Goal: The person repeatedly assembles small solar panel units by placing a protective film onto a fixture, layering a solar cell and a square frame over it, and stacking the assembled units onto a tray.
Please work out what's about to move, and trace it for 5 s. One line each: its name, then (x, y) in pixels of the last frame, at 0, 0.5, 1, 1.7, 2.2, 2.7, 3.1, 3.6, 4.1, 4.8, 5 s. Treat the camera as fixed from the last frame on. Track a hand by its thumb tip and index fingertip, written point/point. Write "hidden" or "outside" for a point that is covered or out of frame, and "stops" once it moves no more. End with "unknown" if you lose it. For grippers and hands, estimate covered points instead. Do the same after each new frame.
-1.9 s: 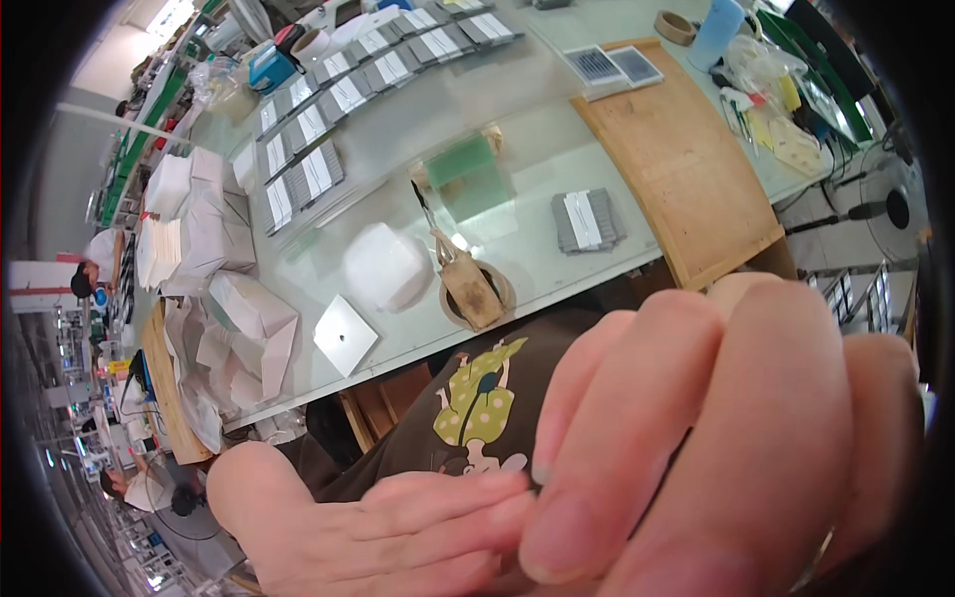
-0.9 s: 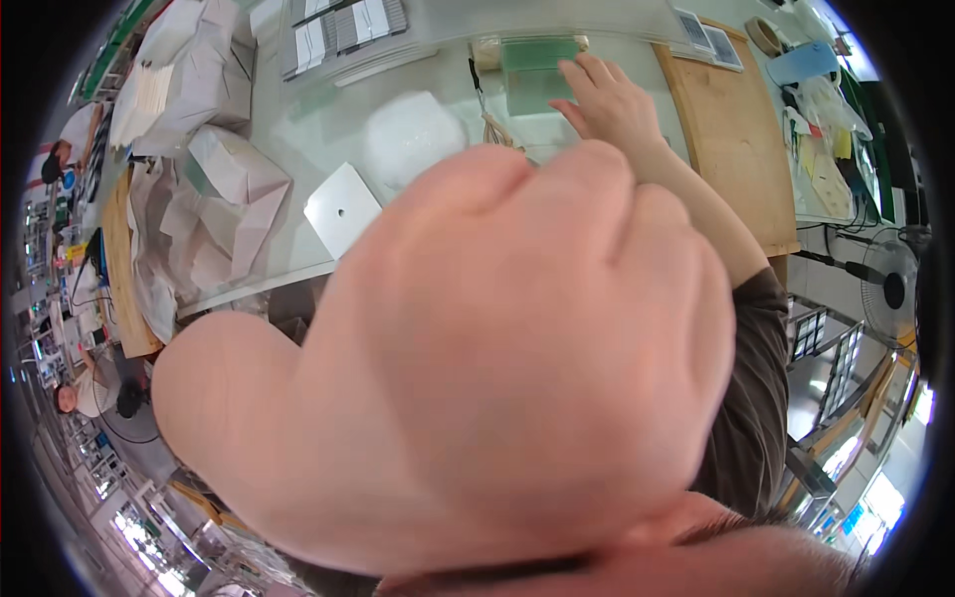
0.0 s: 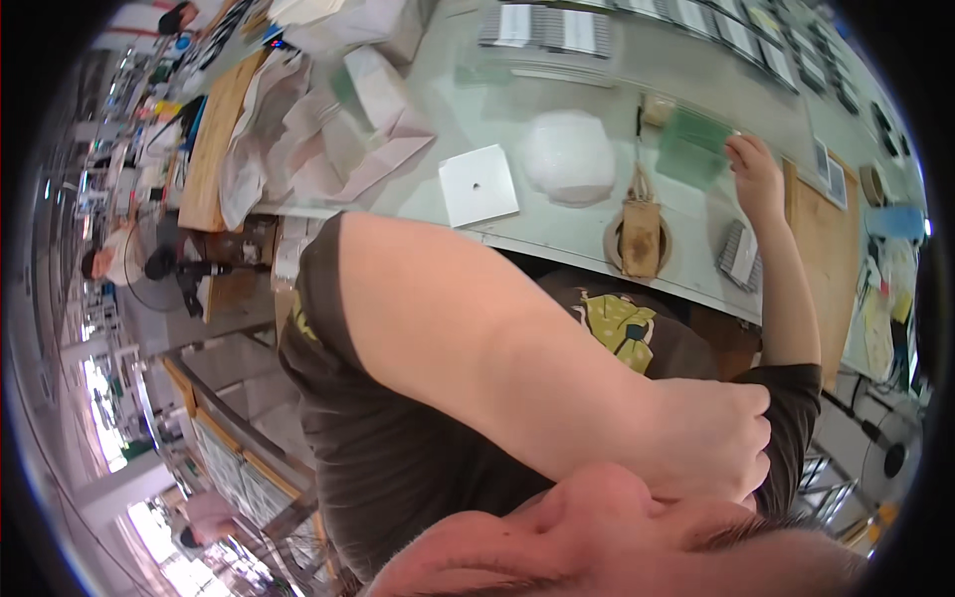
translucent protective film: hidden hidden hidden (563, 147) (557, 144) (628, 203) (636, 238) stops
left hand: (701, 502)/(721, 476) (483, 303)/(478, 301) (544, 313)/(544, 312) (554, 167)/(551, 166) (514, 139)/(520, 133) (581, 189)/(599, 194) (618, 236)/(602, 240) (616, 242)/(595, 243) (614, 242)/(592, 242) (595, 271)/(603, 259) (594, 271)/(605, 257)
right hand: (732, 151)/(729, 142) (731, 157)/(726, 150) (665, 258)/(674, 237) (663, 251)/(677, 227) (569, 213)/(576, 165) (636, 205)/(627, 185) (655, 239)/(667, 211) (651, 248)/(669, 217) (653, 251)/(671, 219) (747, 263)/(757, 232) (744, 255)/(753, 225)

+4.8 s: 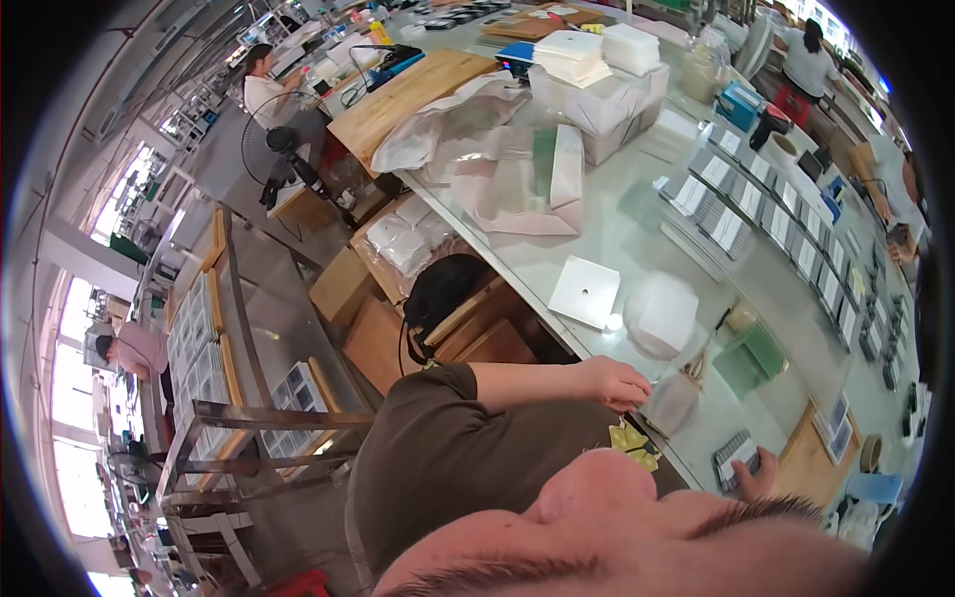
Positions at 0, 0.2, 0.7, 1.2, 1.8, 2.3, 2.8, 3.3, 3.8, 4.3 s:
solar cell with gray back and blue face: (737, 460) (736, 454) (739, 452) (748, 440) (754, 445) (684, 410) (672, 401) stops
right hand: (738, 470)/(759, 450) (739, 463)/(759, 443) (755, 458)/(765, 449) (768, 448)/(774, 440) (775, 444)/(781, 435) (705, 411)/(708, 402) (688, 395)/(692, 388) (688, 394)/(692, 386) (711, 404)/(716, 395) (704, 407)/(706, 398)

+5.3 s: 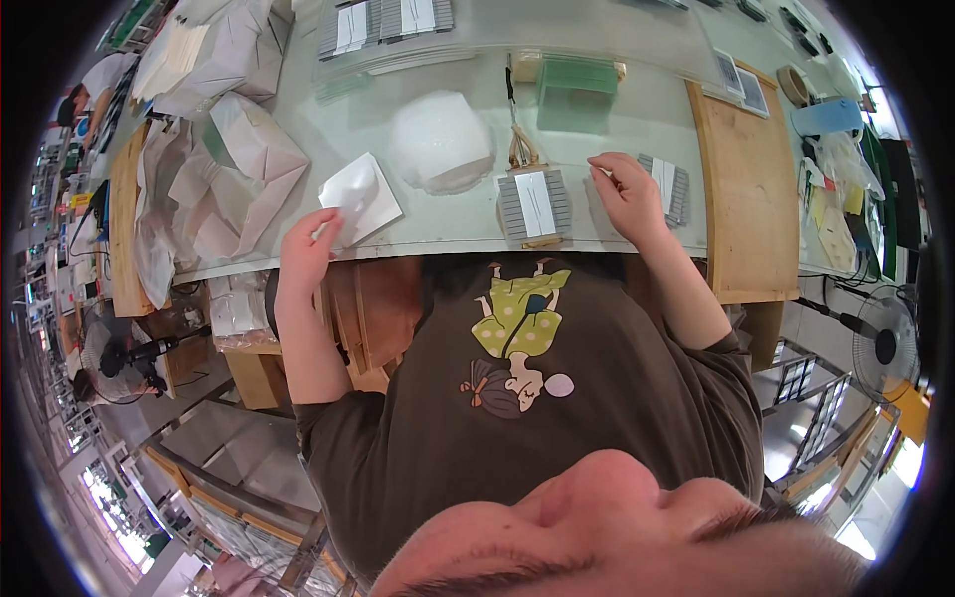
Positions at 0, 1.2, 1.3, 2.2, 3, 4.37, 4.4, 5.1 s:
solar cell with gray back and blue face: (534, 203) hidden hidden (541, 203) (530, 206) (752, 98) (748, 95) (758, 95)
white square backing sheet with hole: (351, 196) (536, 202) (536, 202) (541, 200) hidden hidden hidden hidden
left hand: (348, 228)/(342, 218) (515, 217)/(496, 229) (515, 218)/(496, 230) (502, 199)/(509, 186) (489, 246)/(502, 228) (432, 148)/(426, 149) (431, 147)/(424, 149) (435, 143)/(430, 143)
right hand: (598, 173)/(594, 163) (560, 220)/(570, 179) (559, 221)/(570, 180) (581, 228)/(578, 206) (572, 216)/(576, 193) (772, 114)/(768, 114) (772, 114)/(768, 115) (595, 104)/(602, 86)

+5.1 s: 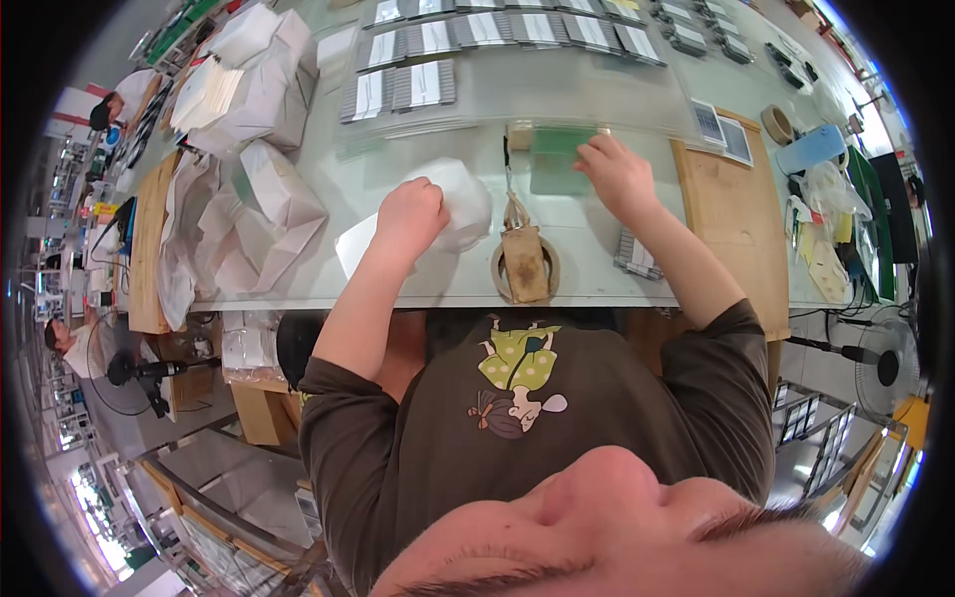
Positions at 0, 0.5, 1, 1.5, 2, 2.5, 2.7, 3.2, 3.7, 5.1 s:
clear glass square: (563, 152) (570, 209) (514, 262) (520, 273) hidden hidden hidden hidden hidden hidden
translucent protective film: (448, 199) (392, 179) (445, 203) (442, 235) (523, 255) (523, 260) (521, 261) (525, 260) (526, 261) hidden
solar cell with gray back and blue face: (637, 254) (637, 254) (637, 254) (637, 254) (637, 254) (637, 254) (637, 254) (637, 254) (642, 244) (522, 256)
left hand: (436, 207)/(432, 206) (363, 196)/(371, 186) (415, 206)/(429, 200) (426, 226)/(446, 195) (504, 255)/(500, 264) (503, 262)/(489, 272) (501, 261)/(487, 271) (497, 262)/(482, 272) (495, 274)/(486, 280) (494, 300)/(499, 290)
right hand: (578, 168)/(583, 151) (584, 202)/(580, 196) (503, 265)/(502, 243) (490, 226)/(478, 212) (537, 252)/(544, 226) (537, 259)/(552, 227) (536, 259)/(551, 228) (562, 251)/(579, 219) (646, 249)/(657, 216) (521, 237)/(521, 225)

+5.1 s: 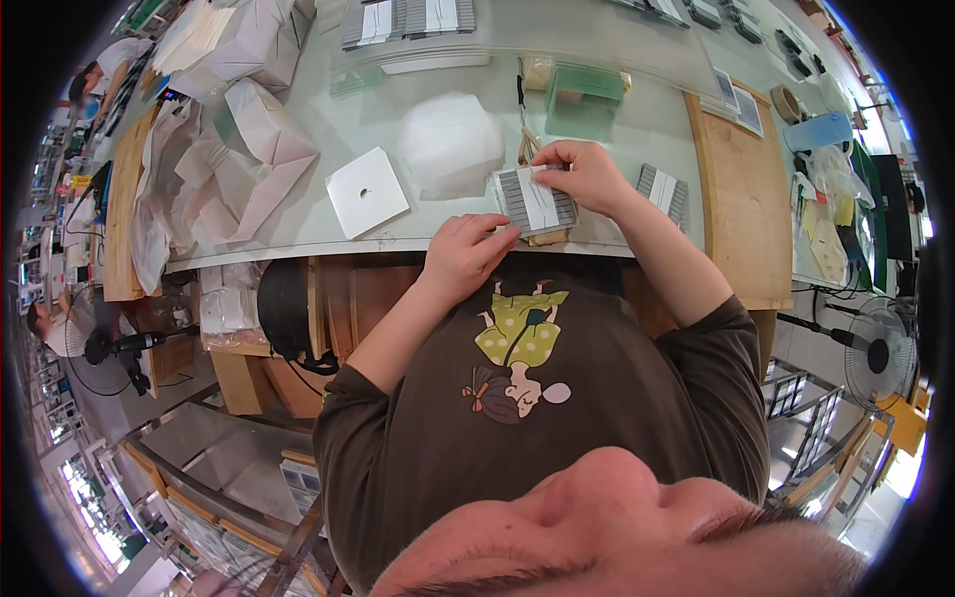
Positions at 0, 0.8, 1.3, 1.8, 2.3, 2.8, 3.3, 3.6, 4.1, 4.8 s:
white square backing sheet with hole: (367, 193) (367, 193) (367, 193) (358, 187) (520, 178) (534, 196) (534, 198) (535, 199) (533, 197) hidden
left hand: (506, 244)/(513, 232) (504, 247)/(514, 235) (483, 245)/(484, 228) (350, 219)/(342, 213) (506, 218)/(499, 201) (515, 209)/(496, 226) (517, 219)/(495, 223) (503, 225)/(513, 210) (494, 228)/(514, 213) (521, 179)/(527, 168)
right hand: (538, 178)/(536, 167) (574, 172)/(560, 162) (585, 166)/(575, 157) (601, 171)/(592, 162) (548, 193)/(539, 183) (559, 206)/(565, 181) (565, 216)/(573, 184) (582, 233)/(569, 212) (590, 232)/(571, 211) (590, 211)/(586, 188)

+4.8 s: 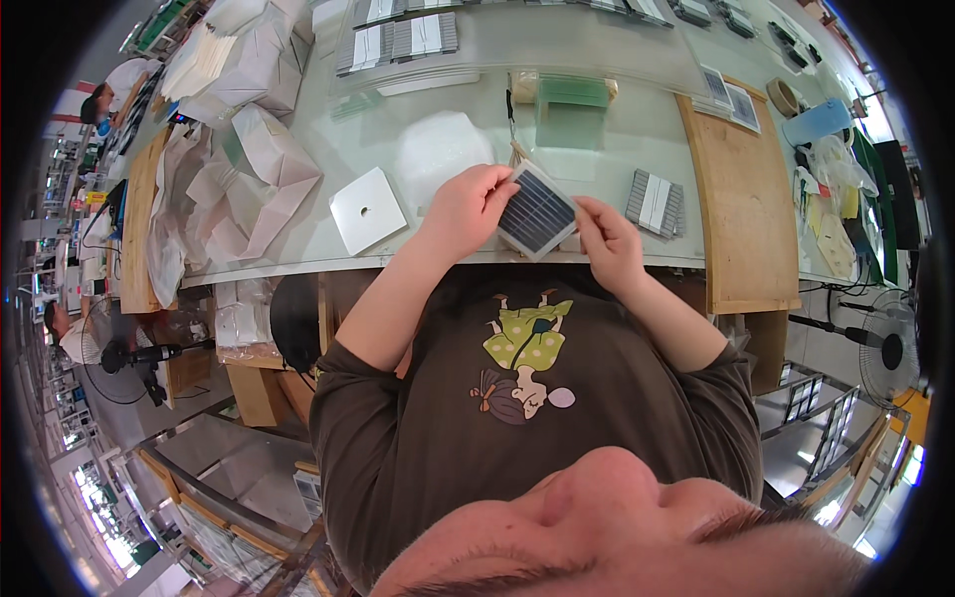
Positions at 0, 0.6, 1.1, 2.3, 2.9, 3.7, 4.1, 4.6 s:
solar cell with gray back and blue face: (534, 210) (528, 223) (528, 221) (744, 139) (731, 102) (742, 105) (742, 105) hidden
left hand: (509, 191)/(515, 180) (474, 217)/(473, 220) (502, 245)/(504, 260) (430, 168)/(423, 166) (428, 169)/(420, 172) (432, 167)/(425, 169) stops
right hand: (580, 218)/(575, 196) (580, 223)/(581, 201) (566, 221)/(572, 207) (765, 151)/(759, 150) (753, 107)/(757, 111) (693, 93)/(721, 81) (692, 92)/(722, 79) (720, 80)/(731, 75)

